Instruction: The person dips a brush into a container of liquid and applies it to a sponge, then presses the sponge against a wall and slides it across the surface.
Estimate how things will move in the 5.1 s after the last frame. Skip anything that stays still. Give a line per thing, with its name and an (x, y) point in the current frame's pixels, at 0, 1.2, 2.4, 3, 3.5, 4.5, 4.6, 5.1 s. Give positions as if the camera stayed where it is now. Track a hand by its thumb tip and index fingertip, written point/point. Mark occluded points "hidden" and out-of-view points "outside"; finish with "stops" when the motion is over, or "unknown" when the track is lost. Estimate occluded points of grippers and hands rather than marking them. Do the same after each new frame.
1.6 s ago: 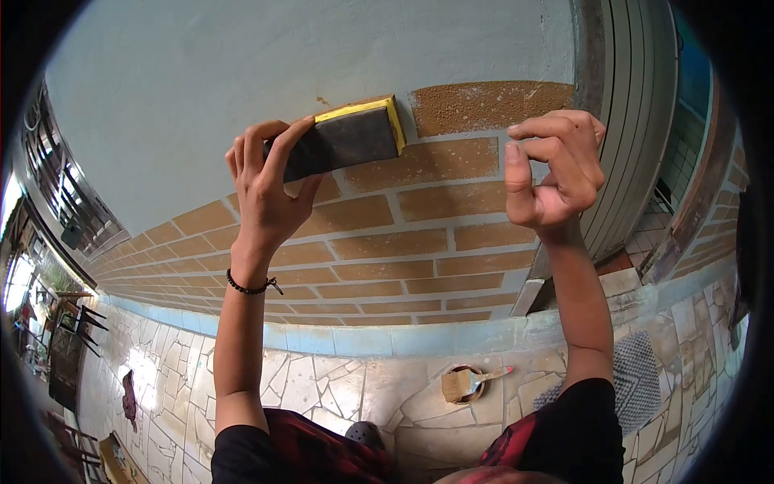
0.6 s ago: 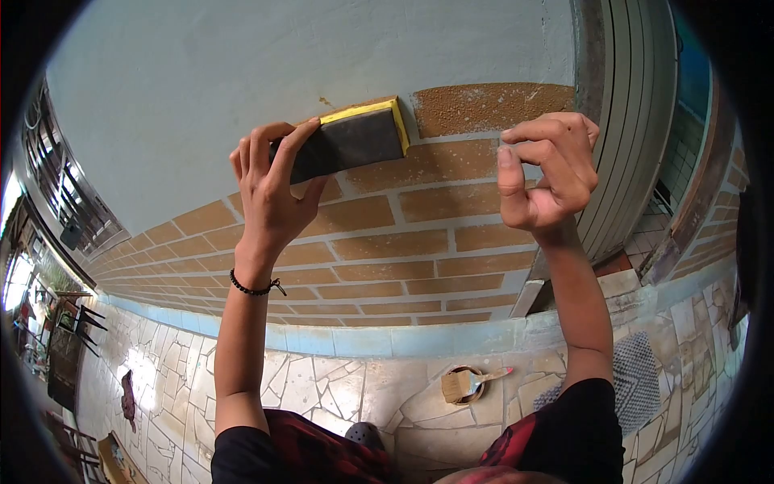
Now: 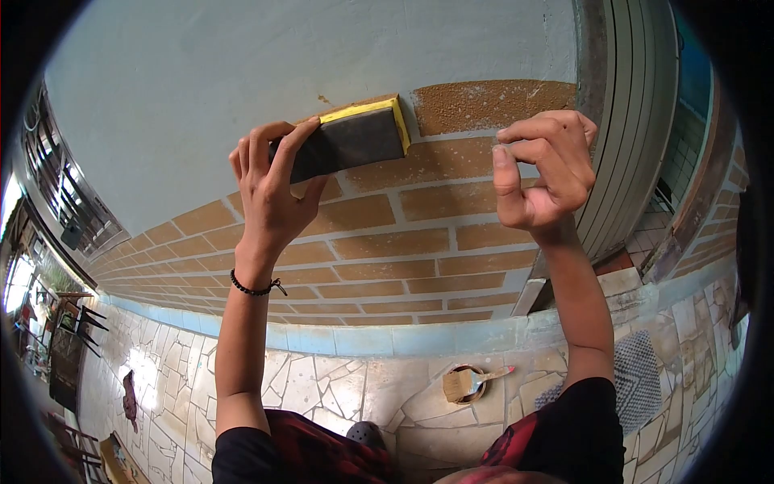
black-backed yellow sponge: (337, 140) (339, 139) (312, 146) (310, 147) (300, 153) (315, 154) (318, 151) (321, 143)
left hand: (314, 176)/(315, 122) (317, 177)/(320, 119) (321, 178)/(313, 126) (328, 178)/(295, 188) (285, 193)/(279, 192) (305, 176)/(286, 185) (315, 173)/(287, 183) (325, 164)/(292, 181)
right hand: (501, 150)/(515, 161) (426, 171)/(437, 170) (376, 163)/(359, 147) (370, 165)/(355, 149) (373, 162)/(352, 147) (370, 163)/(355, 144) (372, 159)/(362, 126) (362, 224)/(354, 192)

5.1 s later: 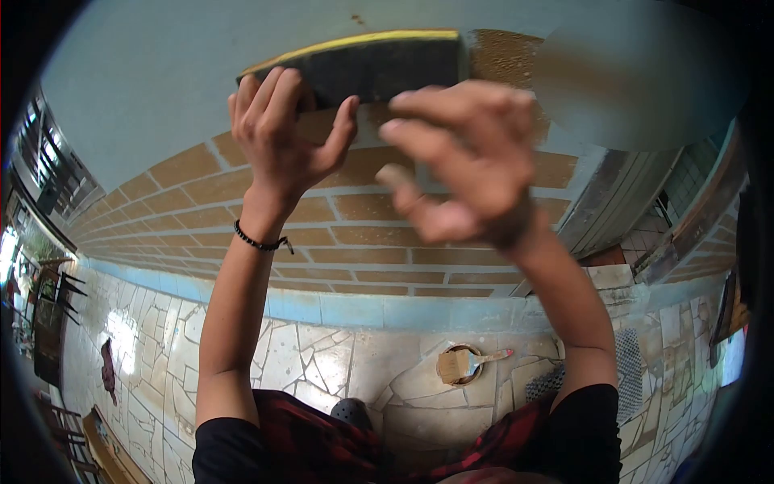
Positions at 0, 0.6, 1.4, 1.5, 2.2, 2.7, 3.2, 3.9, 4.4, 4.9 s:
left hand: (351, 97)/(305, 112) (348, 97)/(312, 83) (360, 151)/(323, 79) (361, 153)/(324, 79) (352, 135)/(323, 73) (350, 143)/(313, 74) unknown
right hand: (401, 175)/(401, 130) (389, 173)/(375, 107) (367, 152)/(366, 86) (366, 152)/(366, 82) (348, 148)/(360, 74) (351, 147)/(366, 66) (352, 154)/(386, 59) (346, 149)/(375, 59) (341, 164)/(367, 61) (336, 165)/(358, 61)

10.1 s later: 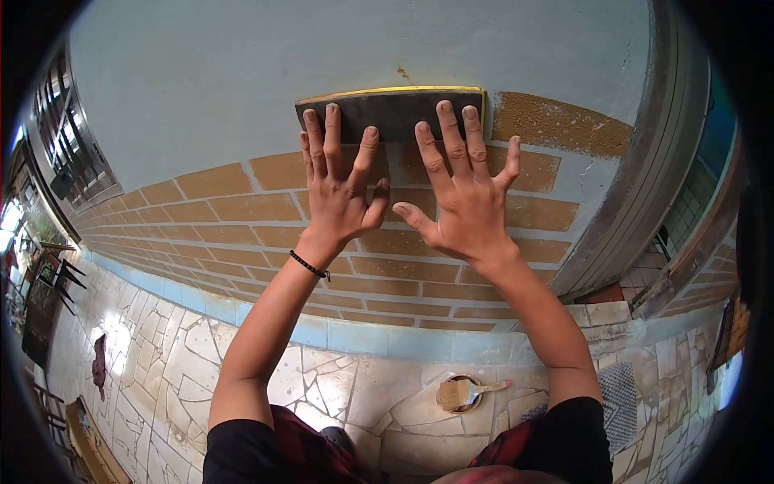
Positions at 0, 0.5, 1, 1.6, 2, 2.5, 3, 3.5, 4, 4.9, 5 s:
left hand: (381, 178)/(378, 125) (388, 180)/(379, 121) (382, 182)/(382, 118) (398, 181)/(382, 113) (399, 179)/(383, 110) (388, 182)/(381, 118) (399, 185)/(380, 119) (382, 195)/(370, 130) (374, 194)/(363, 133) (384, 191)/(371, 123) (388, 190)/(376, 121)
right hand: (395, 204)/(415, 126) (378, 204)/(404, 118) (388, 203)/(401, 118) (376, 193)/(396, 113) (371, 187)/(390, 112) (388, 198)/(398, 124) (391, 199)/(401, 129) (406, 204)/(415, 137) (411, 206)/(420, 137) (385, 197)/(403, 125) (381, 195)/(396, 123)

